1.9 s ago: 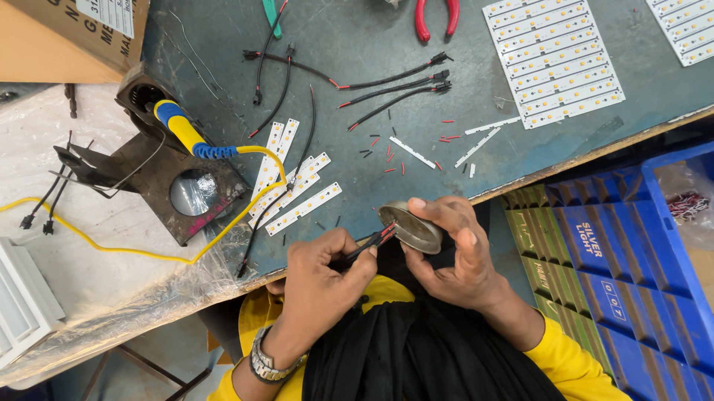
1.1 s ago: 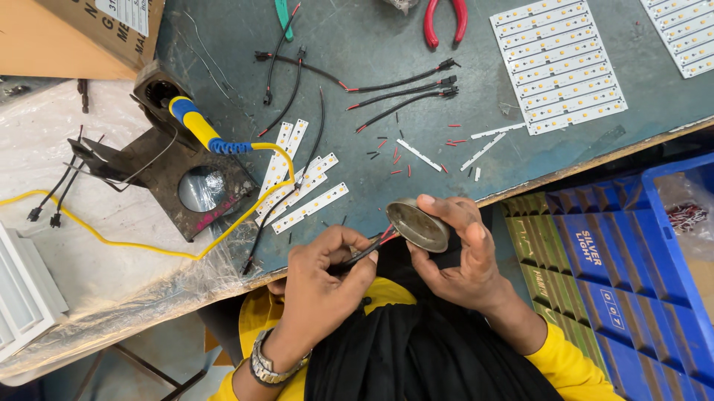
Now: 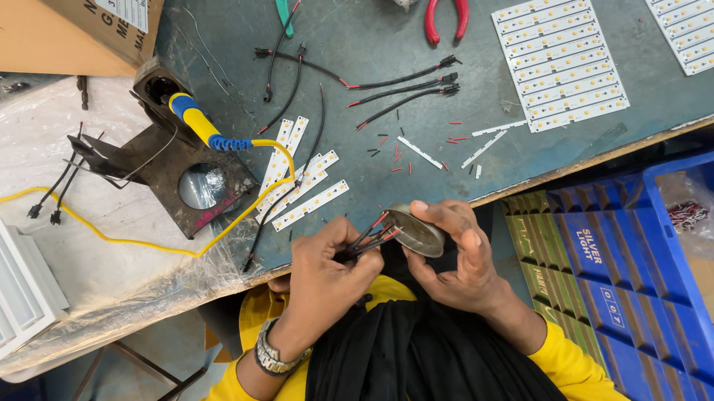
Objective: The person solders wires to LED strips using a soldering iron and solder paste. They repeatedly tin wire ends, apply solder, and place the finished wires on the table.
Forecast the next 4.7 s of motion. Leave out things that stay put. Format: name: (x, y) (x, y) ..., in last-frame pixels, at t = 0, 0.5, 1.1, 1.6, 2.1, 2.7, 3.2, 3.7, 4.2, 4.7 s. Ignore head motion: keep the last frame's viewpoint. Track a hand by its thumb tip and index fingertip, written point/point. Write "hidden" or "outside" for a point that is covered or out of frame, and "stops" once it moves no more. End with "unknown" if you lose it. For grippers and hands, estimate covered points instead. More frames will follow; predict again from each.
round solder paste tin: (414, 231) (415, 228) (414, 231) (416, 231) (415, 232) (418, 229) (419, 224) (416, 214) (393, 152) (419, 108)
bunch of black wires with red tips: (359, 245) (362, 248) (364, 249) (363, 249) (362, 248) (356, 251) (353, 248) (338, 251) (293, 255) (263, 260)
left hand: (370, 249)/(358, 253) (373, 250)/(358, 253) (373, 252)/(357, 257) (374, 252)/(359, 257) (373, 252)/(359, 256) (366, 256)/(355, 260) (365, 252)/(355, 250) (353, 254)/(343, 254) (307, 257)/(299, 259) (273, 265)/(268, 263)
right hand: (410, 242)/(468, 230) (412, 240)/(472, 227) (411, 243)/(470, 231) (412, 242)/(468, 226) (412, 243)/(469, 229) (414, 241)/(469, 226) (414, 250)/(490, 201) (412, 249)/(493, 172) (394, 186)/(446, 95) (415, 135)/(447, 57)

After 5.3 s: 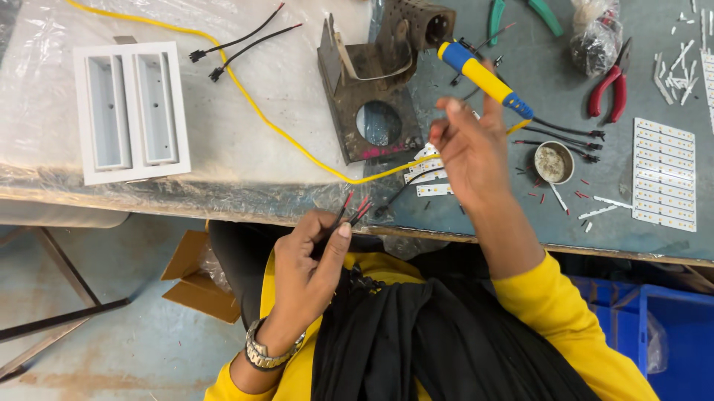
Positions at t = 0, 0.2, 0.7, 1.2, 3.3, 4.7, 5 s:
yellow and blue soldering iron: (473, 70) (476, 71) (561, 136) (536, 205) (531, 209) (543, 203) (542, 205)
bunch of black wires with red tips: (341, 222) (327, 226) (324, 216) (400, 181) (402, 184) (416, 183) (414, 185)
left hand: (345, 226)/(344, 231) (331, 231)/(330, 235) (340, 220)/(334, 219) (417, 188)/(413, 191) (423, 191)/(419, 195) (416, 189)/(414, 197) (420, 195)/(410, 193)
right hand: (456, 110)/(481, 68) (449, 68)/(474, 31) (590, 136)/(559, 116) (552, 200)/(521, 190) (541, 205)/(514, 197) (553, 198)/(525, 190) (554, 200)/(524, 193)

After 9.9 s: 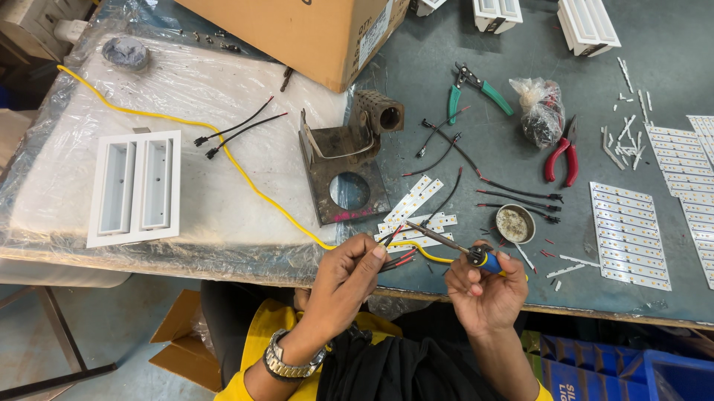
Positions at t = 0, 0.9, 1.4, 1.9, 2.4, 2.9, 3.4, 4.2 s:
bunch of black wires with red tips: (386, 254) (378, 263) (375, 264) (375, 264) (375, 254) (376, 250) (376, 248) (365, 256)
left hand: (377, 251)/(382, 268) (379, 247)/(386, 270) (378, 248)/(385, 269) (377, 248)/(383, 270) (370, 253)/(368, 249) (373, 256)/(369, 247) (374, 255)/(370, 246) (356, 252)/(351, 250)

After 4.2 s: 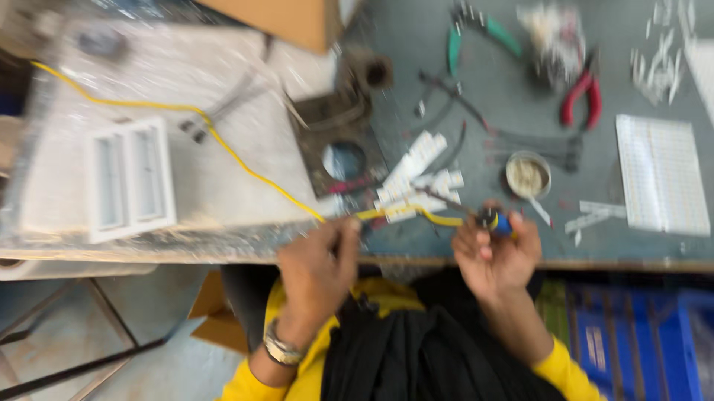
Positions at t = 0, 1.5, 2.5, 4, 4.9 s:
yellow and blue soldering iron: (495, 222) (509, 252) (515, 181) (529, 203) (458, 168)
bunch of black wires with red tips: (364, 225) (424, 205) (342, 261) hidden hidden
pair of black connector wires: (229, 104) (229, 104) (229, 104) (229, 104) (231, 77)
left hand: (354, 221)/(350, 219) (413, 203)/(417, 201) (331, 258)/(331, 249) unknown
right hand: (520, 218)/(491, 209) (521, 258)/(492, 230) (549, 193)/(520, 175) (556, 215)/(542, 189) (459, 160)/(455, 136)

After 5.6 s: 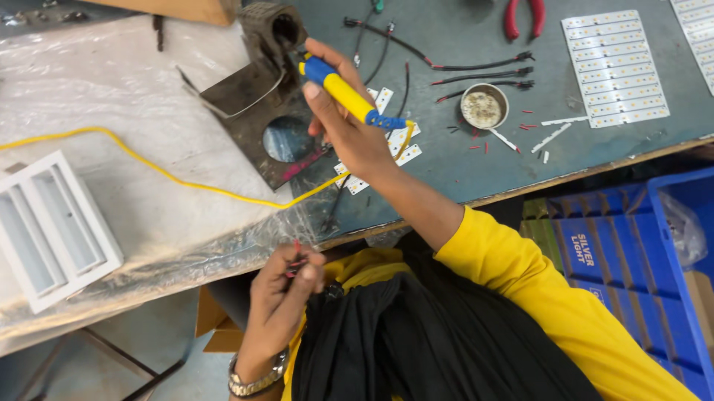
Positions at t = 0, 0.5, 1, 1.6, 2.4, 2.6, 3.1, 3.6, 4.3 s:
yellow and blue soldering iron: (338, 88) (349, 55) stops
bunch of black wires with red tips: (296, 265) (254, 294) (258, 271) (269, 292) (379, 202) (377, 212) (387, 225) (400, 231) (387, 234)
black connector wire with red tip: (380, 60) (380, 60) (402, 32) outside (424, 190) (425, 193) (422, 202) (425, 210) hidden
left hand: (312, 267)/(318, 260) (282, 286)/(287, 288) (276, 269)/(292, 278) (300, 263)/(304, 256) (421, 199)/(425, 194) (420, 206)/(422, 199) (423, 207)/(417, 200) (418, 220)/(422, 210) (401, 222)/(395, 209)
right hand: (312, 89)/(312, 50) (335, 228)/(317, 194) (402, 70)/(388, 61) outside (404, 230)/(394, 229) (426, 199)/(413, 191) (433, 198)/(425, 192) (436, 207)/(432, 198) (419, 201)/(419, 196)

